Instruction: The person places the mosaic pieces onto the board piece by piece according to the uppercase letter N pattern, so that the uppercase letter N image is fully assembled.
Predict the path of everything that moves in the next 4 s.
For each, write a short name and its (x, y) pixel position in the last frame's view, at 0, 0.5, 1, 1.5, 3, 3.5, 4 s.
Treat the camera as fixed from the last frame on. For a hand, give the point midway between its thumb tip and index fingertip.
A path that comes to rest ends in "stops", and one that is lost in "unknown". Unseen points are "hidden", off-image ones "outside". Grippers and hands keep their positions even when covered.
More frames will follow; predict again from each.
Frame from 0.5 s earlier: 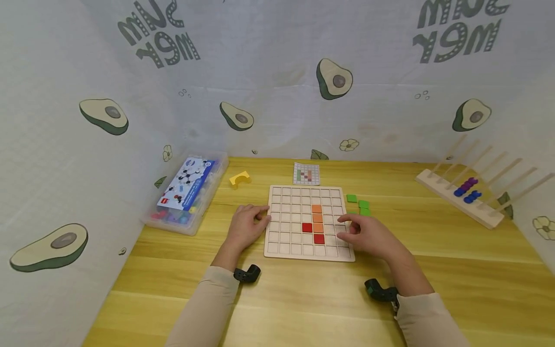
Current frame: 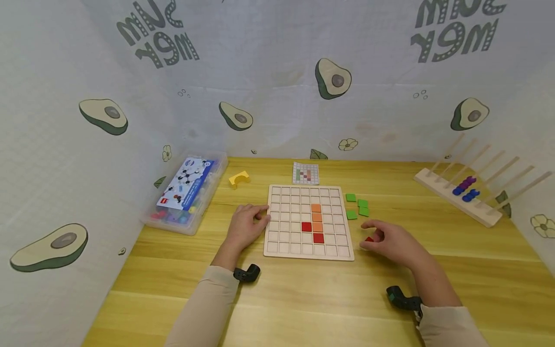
red square tile: (370, 239) (370, 242) (369, 243) (369, 243) (331, 227) (312, 225) (299, 223)
right hand: (371, 239) (378, 243) (380, 246) (381, 248) (342, 231) (322, 229) (308, 226)

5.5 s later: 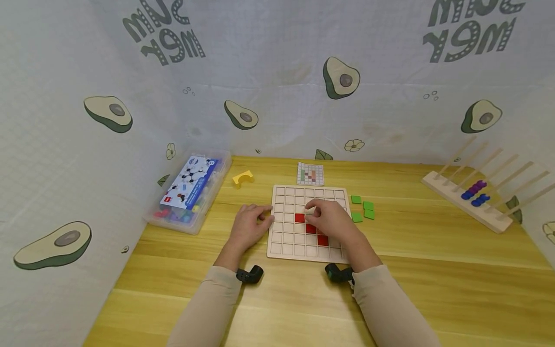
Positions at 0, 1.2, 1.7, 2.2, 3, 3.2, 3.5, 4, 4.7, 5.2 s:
green square tile: (356, 217) (356, 217) (357, 217) (357, 217) (358, 217) (356, 214) (349, 211) (329, 209) (305, 211) (292, 212)
right hand: (316, 215) (364, 214) (368, 218) (368, 219) (371, 220) (369, 217) (361, 214) (343, 214) (315, 214) (303, 215)

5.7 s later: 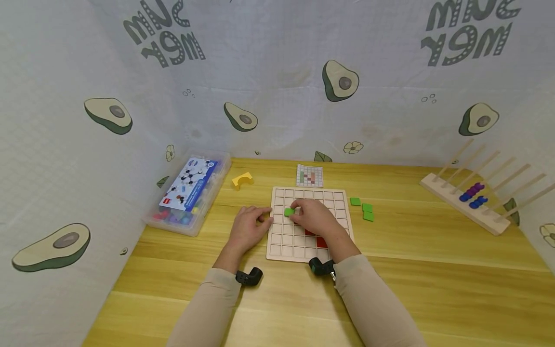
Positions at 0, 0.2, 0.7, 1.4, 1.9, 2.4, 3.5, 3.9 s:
right hand: (300, 214) (300, 212) (299, 210) (313, 208) (337, 212) (366, 211) (382, 218) (382, 218)

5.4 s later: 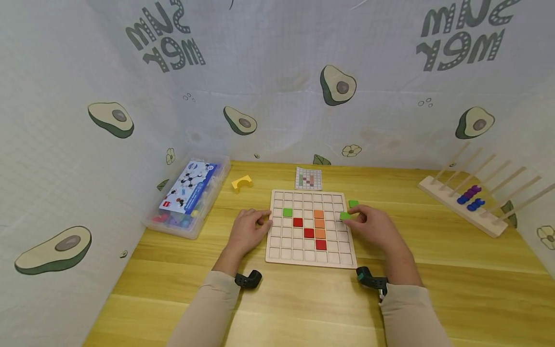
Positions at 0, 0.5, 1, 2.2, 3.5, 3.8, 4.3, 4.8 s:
green square tile: (345, 217) (326, 219) (306, 221) (287, 222) stops
right hand: (358, 219) (338, 222) (317, 225) (297, 224) (336, 213) (357, 208) (374, 210) (376, 210)

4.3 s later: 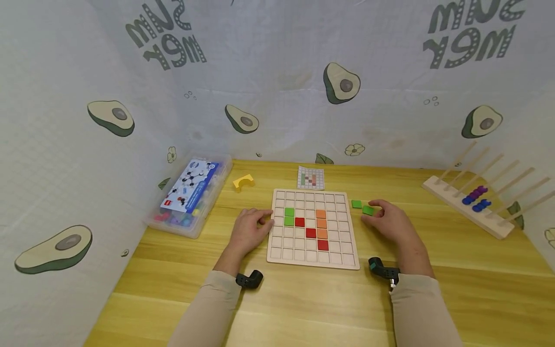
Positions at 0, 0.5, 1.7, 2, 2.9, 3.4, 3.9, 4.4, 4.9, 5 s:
green square tile: (369, 210) (368, 210) (366, 210) (365, 210) (332, 213) (313, 220) (298, 229) (289, 235) stops
right hand: (377, 210) (379, 211) (380, 213) (377, 211) (344, 215) (324, 224) (307, 234) (298, 239) stops

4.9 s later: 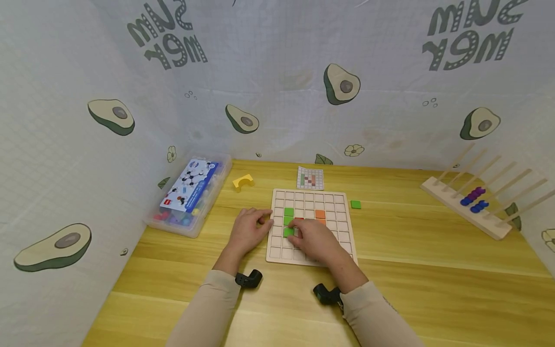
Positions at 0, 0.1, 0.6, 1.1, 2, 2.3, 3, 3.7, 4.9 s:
green square tile: (356, 204) (356, 204) (356, 204) (356, 204) (356, 204) (356, 204) (356, 204) (357, 203) (345, 210)
right hand: (297, 235) (297, 235) (298, 234) (316, 222) (367, 207) (368, 205) (369, 205) (370, 206) (359, 213)

